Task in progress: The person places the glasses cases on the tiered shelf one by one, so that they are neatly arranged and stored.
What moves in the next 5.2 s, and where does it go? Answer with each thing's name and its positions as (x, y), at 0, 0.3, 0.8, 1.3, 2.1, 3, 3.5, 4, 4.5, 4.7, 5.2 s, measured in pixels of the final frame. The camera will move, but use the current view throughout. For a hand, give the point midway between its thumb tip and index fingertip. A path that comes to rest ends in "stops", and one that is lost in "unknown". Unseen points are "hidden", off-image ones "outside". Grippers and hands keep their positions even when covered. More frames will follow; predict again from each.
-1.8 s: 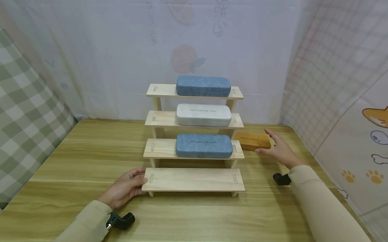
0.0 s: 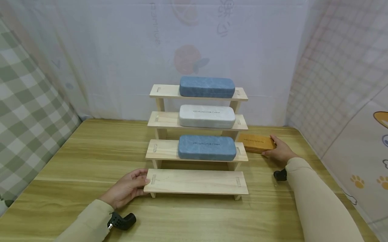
orange glasses case: (257, 143) (257, 143) (257, 144) (259, 145) (276, 147) (291, 152) (290, 158) (287, 164) (276, 173) (269, 176) (250, 181)
right hand: (272, 145) (272, 145) (272, 146) (274, 146) (296, 151) (314, 157) (314, 164) (313, 167) (303, 174) (296, 179) (274, 184)

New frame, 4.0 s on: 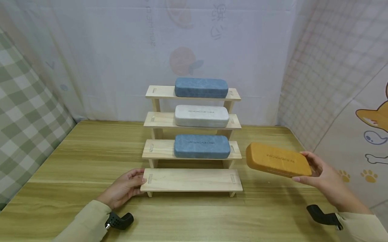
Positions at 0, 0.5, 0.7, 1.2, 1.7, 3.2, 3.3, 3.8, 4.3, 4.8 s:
orange glasses case: (278, 161) (268, 169) (262, 172) (244, 177) (228, 178) (206, 177) stops
right hand: (303, 163) (293, 170) (287, 174) (266, 179) (250, 179) (226, 178) stops

